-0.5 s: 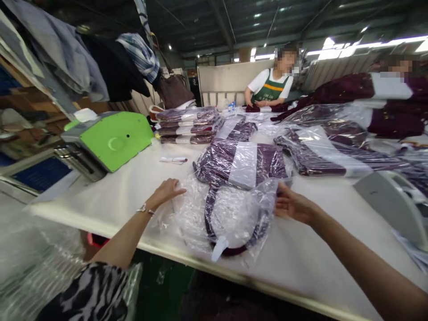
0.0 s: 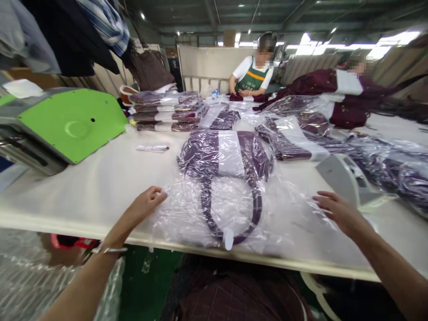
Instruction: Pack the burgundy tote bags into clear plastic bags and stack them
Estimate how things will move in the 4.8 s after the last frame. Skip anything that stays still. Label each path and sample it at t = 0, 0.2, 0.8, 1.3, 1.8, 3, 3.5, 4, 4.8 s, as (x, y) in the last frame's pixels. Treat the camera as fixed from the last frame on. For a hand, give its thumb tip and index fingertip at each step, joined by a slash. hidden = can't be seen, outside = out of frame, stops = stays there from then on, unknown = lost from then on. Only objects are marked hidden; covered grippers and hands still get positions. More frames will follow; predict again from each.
burgundy tote bag in clear plastic: (227, 169) (228, 172) (225, 180) (225, 176) (222, 173) (224, 171) (226, 175) (219, 178) (226, 165)
left hand: (167, 195)/(164, 195) (163, 211)/(157, 217) (200, 259)/(206, 252) (213, 234)/(219, 228) (206, 225)/(210, 226) (236, 239)/(223, 235) (175, 242)/(154, 228) (121, 238)/(135, 240) (223, 160)/(216, 165)
right hand: (314, 190)/(313, 189) (295, 218)/(305, 187) (268, 270)/(260, 258) (218, 230)/(216, 228) (226, 230)/(224, 227) (224, 211)/(224, 215) (286, 230)/(310, 212) (278, 222)/(270, 202) (220, 160)/(220, 159)

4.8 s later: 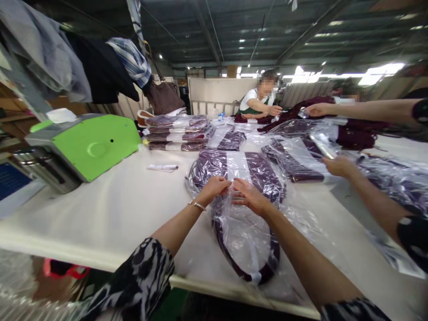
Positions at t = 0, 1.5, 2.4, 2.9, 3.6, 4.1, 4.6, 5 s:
burgundy tote bag in clear plastic: (238, 187) (235, 196) (238, 190) (235, 186) (236, 187) (239, 190) (240, 191) (236, 184)
left hand: (234, 182)/(228, 187) (158, 241)/(155, 229) (224, 192)/(223, 195) (227, 190)/(223, 193) (228, 191)/(223, 193) (228, 192)/(225, 194) stops
right hand: (232, 182)/(230, 180) (206, 212)/(204, 205) (247, 248)/(238, 245) outside (390, 209)/(385, 216) (407, 223)/(415, 230) (299, 209)/(305, 215) (230, 197)/(236, 196)

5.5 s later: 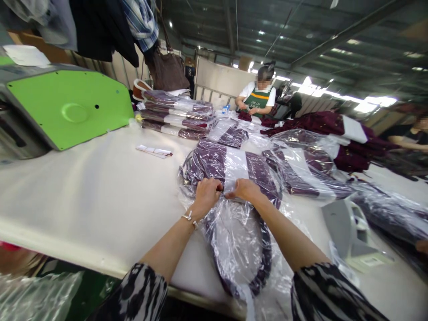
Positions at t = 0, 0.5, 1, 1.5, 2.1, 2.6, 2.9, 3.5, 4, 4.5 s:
burgundy tote bag in clear plastic: (234, 187) (234, 188) (232, 189) (242, 196) (242, 200) (246, 202) (246, 206) (234, 192) (228, 184) (229, 184)
left hand: (218, 192)/(221, 190) (206, 187)/(202, 173) (199, 176)/(199, 159) (199, 308)/(216, 291) (226, 256)/(226, 260) (226, 245)/(233, 232) (218, 286)/(220, 285) (221, 262)/(221, 267) (210, 215)/(213, 206) (216, 186)/(216, 188)
right hand: (226, 197)/(236, 191) (278, 195)/(288, 187) (260, 204)/(266, 205) (298, 298)/(295, 309) (323, 320)/(311, 313) outside/(327, 269) outside/(319, 299) (251, 195)/(248, 199) (219, 188)/(221, 186) (218, 186)/(222, 179)

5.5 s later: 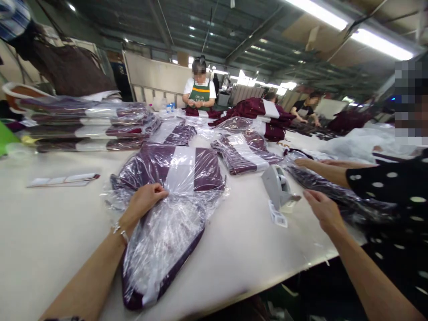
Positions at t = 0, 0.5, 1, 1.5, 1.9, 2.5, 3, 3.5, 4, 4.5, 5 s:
left hand: (166, 193)/(162, 197) (167, 192)/(163, 196) (166, 194)/(163, 196) (165, 194)/(164, 196) (164, 193)/(162, 197) (167, 190)/(161, 196) (165, 193)/(163, 196) (159, 193)/(162, 192) (149, 183)/(151, 184) (103, 183)/(94, 179) (112, 230)/(119, 221)
right hand: (303, 191)/(303, 193) (300, 191)/(302, 193) (226, 204)/(229, 207) (177, 194)/(178, 183) (245, 169)/(250, 162) (296, 185)/(296, 188) (281, 208)/(283, 214) (166, 199)/(168, 195) (150, 175)/(153, 165) (144, 183)/(147, 171) (232, 198)/(212, 193)

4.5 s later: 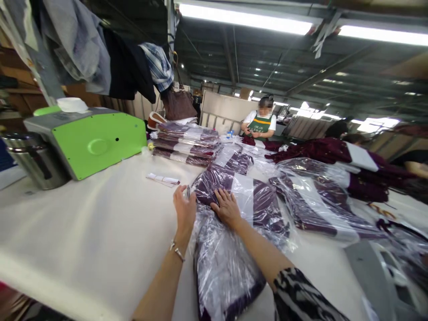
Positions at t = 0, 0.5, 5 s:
burgundy tote bag in clear plastic: (235, 210) (192, 134) (192, 134)
burgundy tote bag in clear plastic: (314, 202) (314, 202) (261, 266)
left hand: (193, 193)/(188, 187) (192, 236)/(195, 230) (194, 251)/(193, 248)
right hand: (213, 202)/(215, 190) (306, 263)/(280, 243) (299, 234)/(302, 236)

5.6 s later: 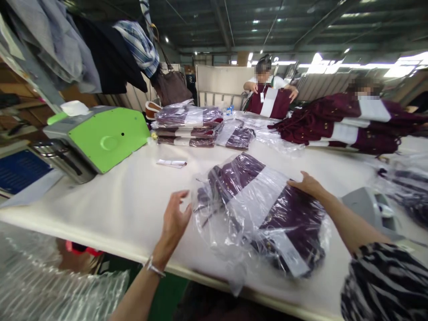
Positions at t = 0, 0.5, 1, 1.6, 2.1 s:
right hand: (287, 182)/(298, 174) (283, 184)/(285, 182) (285, 180)/(289, 179) (294, 193)/(295, 187) (288, 205)/(287, 193)

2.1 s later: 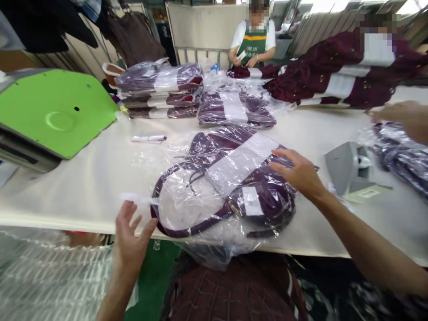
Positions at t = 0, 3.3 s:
left hand: (158, 216)/(139, 200) (153, 179)/(145, 190)
right hand: (269, 167)/(269, 155) (262, 215)/(266, 219)

